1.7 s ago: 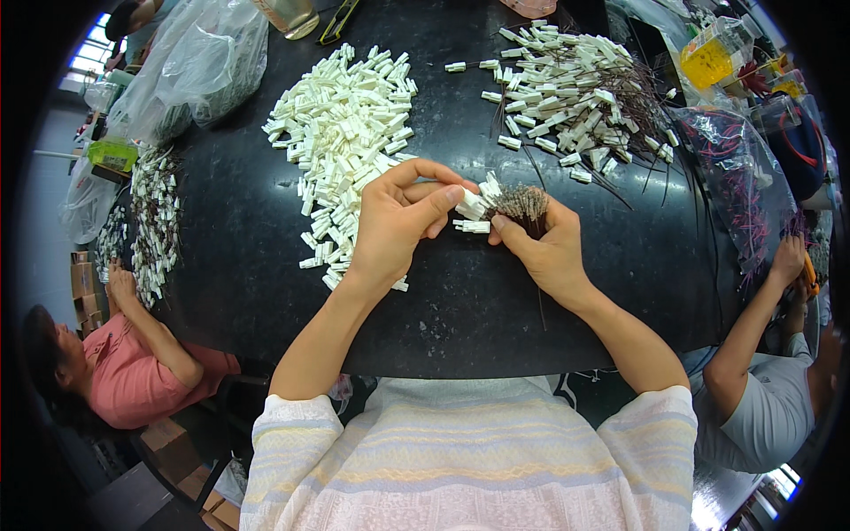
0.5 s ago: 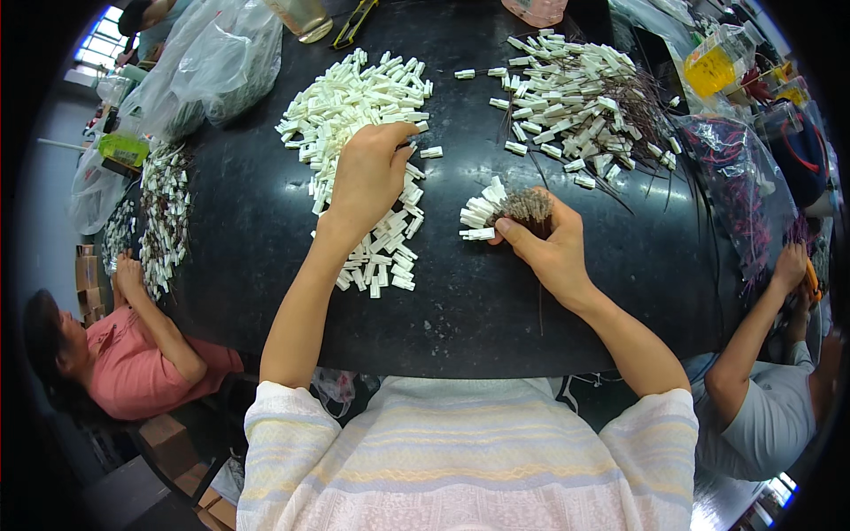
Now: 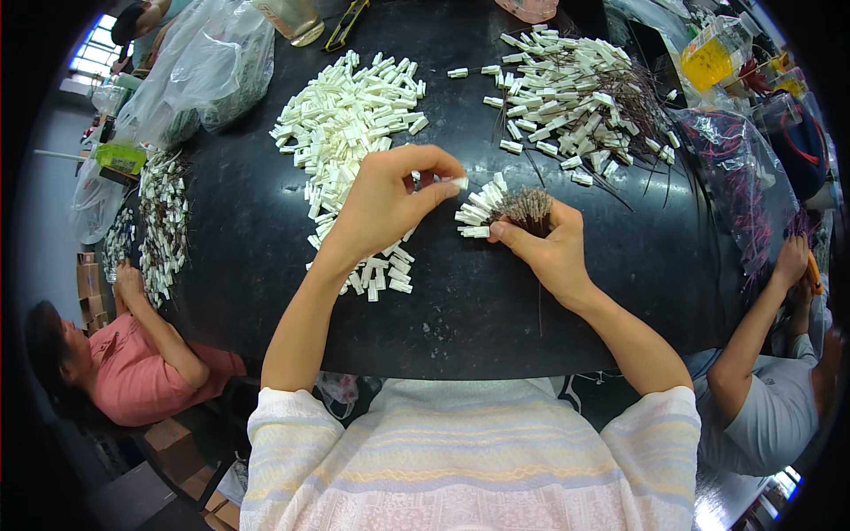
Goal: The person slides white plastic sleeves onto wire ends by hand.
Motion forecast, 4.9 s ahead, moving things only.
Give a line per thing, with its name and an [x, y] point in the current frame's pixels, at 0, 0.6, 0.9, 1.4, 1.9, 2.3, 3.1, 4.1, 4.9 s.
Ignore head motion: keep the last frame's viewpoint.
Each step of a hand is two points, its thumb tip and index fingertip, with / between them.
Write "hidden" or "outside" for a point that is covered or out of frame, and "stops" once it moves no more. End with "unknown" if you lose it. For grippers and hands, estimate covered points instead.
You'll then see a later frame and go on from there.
bundle of brown wires: [526, 211] [525, 214] [525, 212] [526, 210] [527, 199] [584, 150] [714, 47] [588, 215] [561, 169]
white plastic sleeve: [460, 183] [475, 208] [473, 210] hidden hidden hidden hidden hidden hidden
left hand: [451, 189]/[455, 177] [457, 208]/[473, 194] [453, 214]/[468, 200] [454, 213]/[477, 202] [488, 240]/[477, 235] [533, 288]/[522, 287] [520, 272]/[508, 266] [550, 237]/[557, 212] [513, 195]/[519, 203]
right hand: [498, 227]/[499, 216] [494, 231]/[495, 219] [495, 227]/[496, 219] [501, 226]/[499, 219] [501, 216]/[500, 213] [561, 157]/[556, 156] [694, 44]/[688, 53] [553, 218]/[546, 213] [529, 169]/[532, 177]

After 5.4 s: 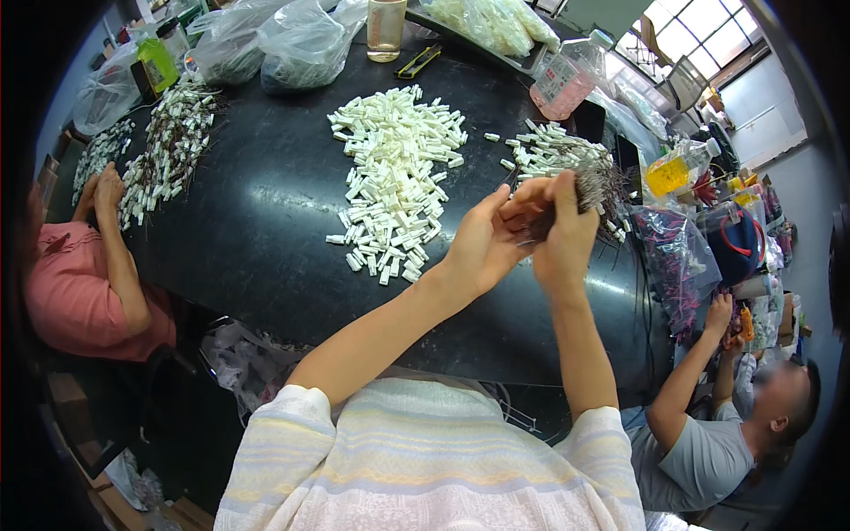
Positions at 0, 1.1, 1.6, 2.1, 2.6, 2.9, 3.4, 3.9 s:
bundle of brown wires: [574, 199] [554, 227] [538, 235] [537, 243] [535, 242] [528, 247] [529, 238] [532, 242]
white plastic sleeve: hidden hidden [451, 166] [475, 233] [477, 242] [486, 250] [489, 229] hidden
white plastic sleeve: hidden hidden hidden [447, 181] [447, 181] [447, 181] [449, 181] [489, 228]
left hand: [508, 188]/[538, 196] [504, 188]/[526, 196] [462, 191]/[464, 188] [472, 239]/[477, 226] [472, 249]/[476, 236] [480, 252]/[485, 243] [449, 190]/[448, 176] [477, 234]/[487, 222]
right hand: [561, 173]/[532, 190] [538, 213]/[523, 222] [515, 236]/[517, 237] [504, 248]/[506, 251] [505, 248]/[504, 250] [498, 250]/[499, 254] [507, 242]/[509, 242] [503, 246]/[503, 251]

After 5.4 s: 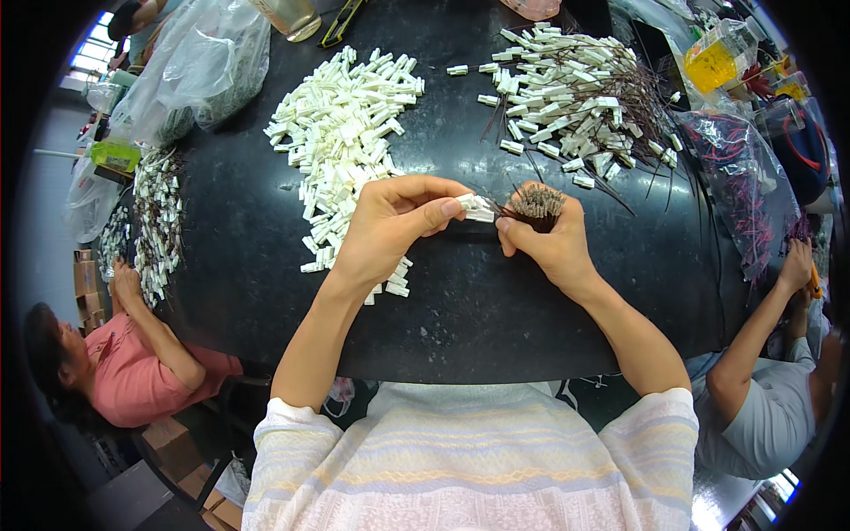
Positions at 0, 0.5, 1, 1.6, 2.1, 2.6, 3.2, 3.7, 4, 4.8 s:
white plastic sleeve: hidden hidden hidden [432, 193] [463, 212] hidden hidden hidden hidden hidden
white plastic sleeve: hidden hidden hidden hidden hidden hidden hidden hidden [417, 173] [456, 201]
left hand: [458, 203]/[466, 195] [461, 215]/[465, 207] [471, 226]/[474, 220] [430, 203]/[432, 190] [461, 226]/[461, 207] [464, 225]/[461, 208] [462, 235]/[467, 217] [445, 209]/[452, 190] [402, 174]/[410, 163] [452, 216]/[458, 188]

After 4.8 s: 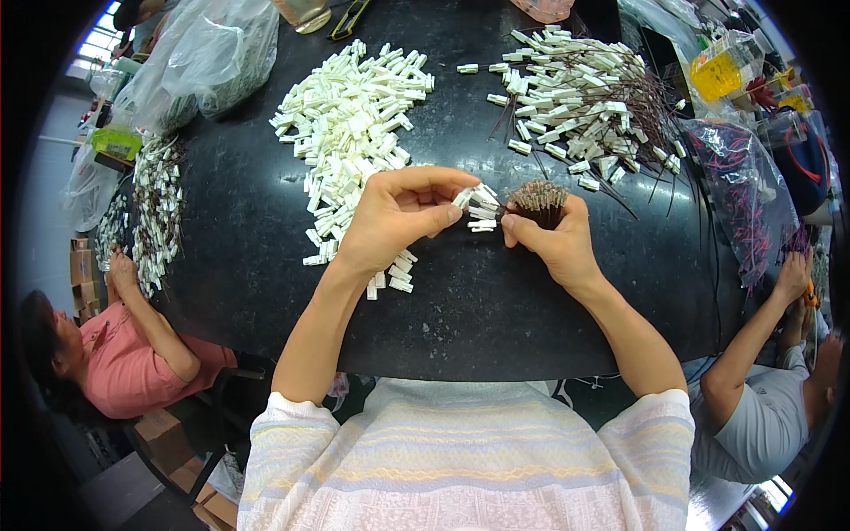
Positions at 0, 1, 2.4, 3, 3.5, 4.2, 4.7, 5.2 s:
white plastic sleeve: hidden hidden hidden hidden hidden [429, 204] [453, 199] hidden
left hand: [459, 213]/[466, 185] [468, 216]/[456, 200] [395, 157]/[407, 144] [451, 199]/[454, 189] [459, 209]/[463, 197] [419, 202]/[431, 183] [456, 209]/[456, 193] [454, 209]/[459, 193]
right hand: [507, 219]/[508, 218] [502, 223]/[500, 217] [506, 213]/[502, 215] [506, 213]/[507, 210] [501, 216]/[504, 211] [508, 209]/[510, 199] [505, 211]/[509, 213] [500, 219]/[505, 216]

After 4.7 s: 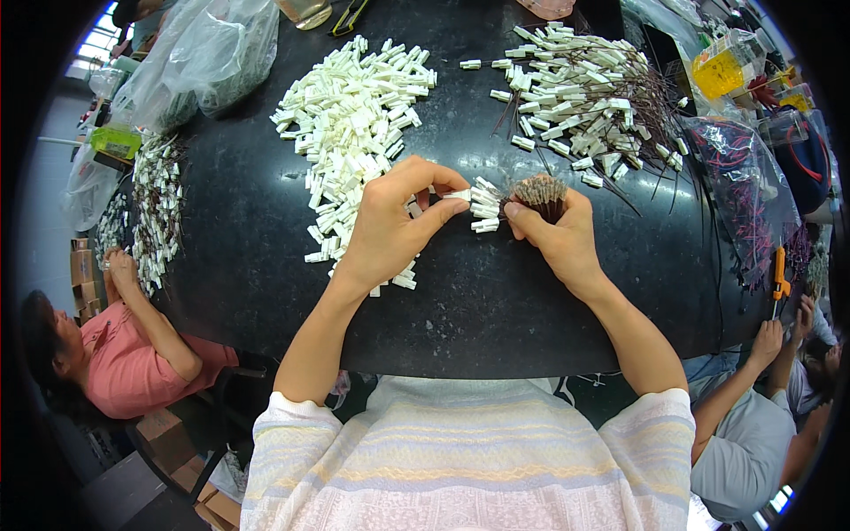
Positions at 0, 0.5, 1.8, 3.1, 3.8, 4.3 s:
bundle of brown wires: [538, 198] [535, 203] [532, 199] [529, 206] [530, 208] [501, 192]
left hand: [460, 205]/[459, 190] [458, 205]/[463, 189] [410, 178]/[418, 159] [459, 203]/[461, 194] [461, 215]/[465, 210] [385, 170]/[394, 158]
right hand: [510, 207]/[513, 209] [504, 215]/[509, 212] [512, 211]/[514, 208] [505, 217]/[508, 214] [503, 225]/[503, 217] [491, 208]/[490, 197]

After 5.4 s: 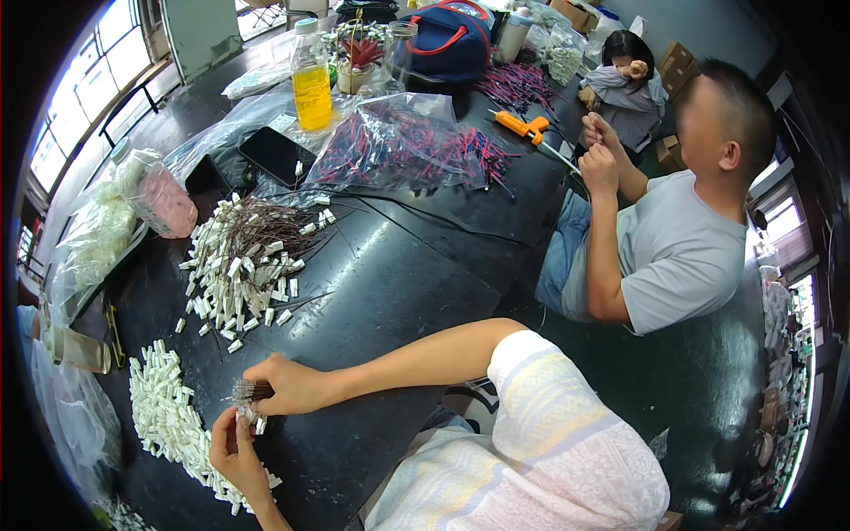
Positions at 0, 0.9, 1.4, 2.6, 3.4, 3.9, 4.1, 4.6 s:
bundle of brown wires: [252, 392] [252, 382] [251, 380] [252, 389] [272, 369] [278, 374] [278, 376] [274, 366]
right hand: [256, 407]/[259, 399] [254, 399]/[255, 391] [256, 396]/[260, 388] [253, 406]/[253, 399] [272, 391]/[271, 386] [275, 396]/[271, 390] [275, 398]/[272, 391] [275, 391]/[273, 386]

